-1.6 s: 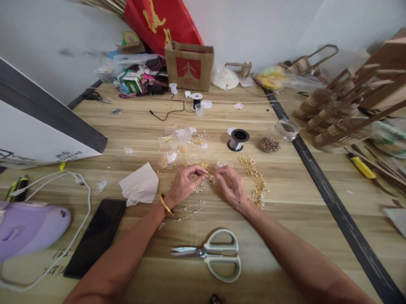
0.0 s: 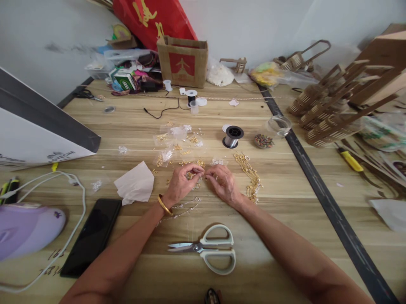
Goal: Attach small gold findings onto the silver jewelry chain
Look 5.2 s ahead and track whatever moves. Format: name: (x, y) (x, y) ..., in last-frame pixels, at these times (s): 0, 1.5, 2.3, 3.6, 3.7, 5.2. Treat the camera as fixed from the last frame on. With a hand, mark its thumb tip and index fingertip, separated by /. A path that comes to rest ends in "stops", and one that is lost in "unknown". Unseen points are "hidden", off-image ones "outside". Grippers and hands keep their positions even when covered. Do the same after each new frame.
thin strand with gold findings: (205, 175) (215, 178) (206, 174) stops
left hand: (202, 173)/(204, 173) (219, 196)/(219, 199) (203, 172)/(201, 171) (204, 176)/(202, 173) stops
right hand: (207, 176)/(205, 177) (214, 169)/(213, 171) (210, 173)/(207, 173) (211, 176)/(209, 177) stops

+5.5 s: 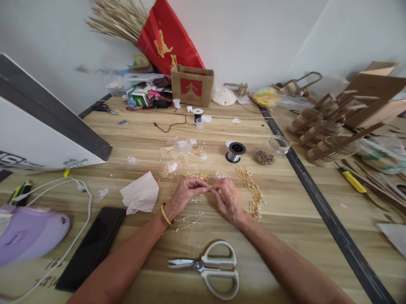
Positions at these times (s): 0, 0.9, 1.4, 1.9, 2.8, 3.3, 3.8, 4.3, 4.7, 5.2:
right hand: (214, 192)/(210, 191) (214, 191)/(211, 191) (214, 191)/(211, 191) (213, 191)/(210, 191) (214, 192)/(210, 191) (211, 192)/(209, 191) (211, 193)/(210, 191) (220, 186)/(215, 185) (224, 182)/(218, 182) (228, 180)/(221, 180)

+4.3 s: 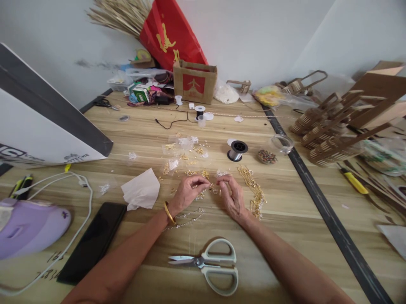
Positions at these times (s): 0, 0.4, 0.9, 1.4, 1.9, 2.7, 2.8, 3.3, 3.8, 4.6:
left hand: (211, 185)/(211, 186) (212, 188)/(213, 190) (211, 191)/(212, 193) (211, 188)/(212, 190) (210, 186)/(209, 189) (210, 186)/(209, 187) (211, 186)/(209, 187) (209, 184)/(205, 186) (210, 184)/(205, 186) (206, 180)/(202, 182)
right hand: (222, 184)/(217, 183) (226, 180)/(220, 180) (230, 178)/(222, 178) (211, 192)/(211, 187) (215, 193)/(215, 193) (212, 189)/(210, 189) (212, 190)/(209, 189) (230, 175)/(224, 178) (238, 170)/(228, 175) (240, 171)/(239, 171)

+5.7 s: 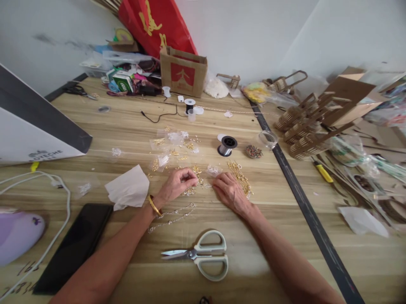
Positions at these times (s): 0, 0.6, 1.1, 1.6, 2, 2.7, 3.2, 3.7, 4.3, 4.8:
left hand: (198, 181)/(195, 183) (199, 190)/(197, 191) (201, 183)/(197, 185) (202, 187)/(197, 189) (200, 189)/(200, 193) (196, 180)/(194, 185) (201, 193)/(195, 196) stops
right hand: (214, 186)/(211, 187) (217, 187)/(212, 184) (214, 187)/(214, 190) (215, 187)/(215, 191) (215, 187)/(215, 191) (215, 187)/(216, 190) (214, 189)/(215, 192) (213, 190)/(207, 190) (213, 191)/(215, 196) (209, 188)/(203, 185)

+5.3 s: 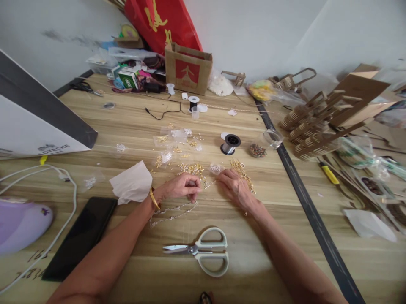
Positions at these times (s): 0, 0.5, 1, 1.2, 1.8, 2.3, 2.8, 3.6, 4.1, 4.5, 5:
right hand: (221, 181)/(215, 181) (220, 182)/(215, 182) (216, 183)/(212, 184) (215, 183)/(212, 184) (214, 184)/(211, 185) (212, 185)/(209, 186) (212, 185)/(209, 187) (215, 185)/(214, 187) (213, 186)/(212, 190) stops

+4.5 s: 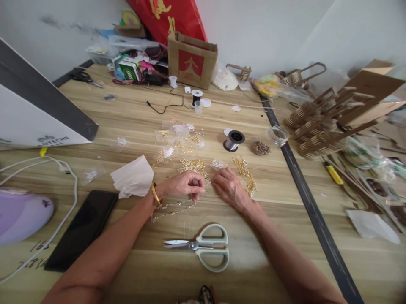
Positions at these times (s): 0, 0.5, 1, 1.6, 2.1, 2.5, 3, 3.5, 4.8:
left hand: (207, 192)/(201, 194) (207, 192)/(201, 194) (207, 192)/(201, 194) (207, 192)/(200, 194) (207, 187)/(202, 190) (210, 182)/(208, 184) (212, 182)/(209, 185) (202, 171)/(201, 174) (192, 163)/(192, 165)
right hand: (214, 182)/(211, 184) (213, 183)/(211, 185) (213, 182)/(210, 185) (211, 184)/(209, 185) (213, 184)/(209, 182) (209, 189)/(206, 185) (214, 183)/(214, 184) (212, 181)/(210, 182) (214, 177)/(212, 177)

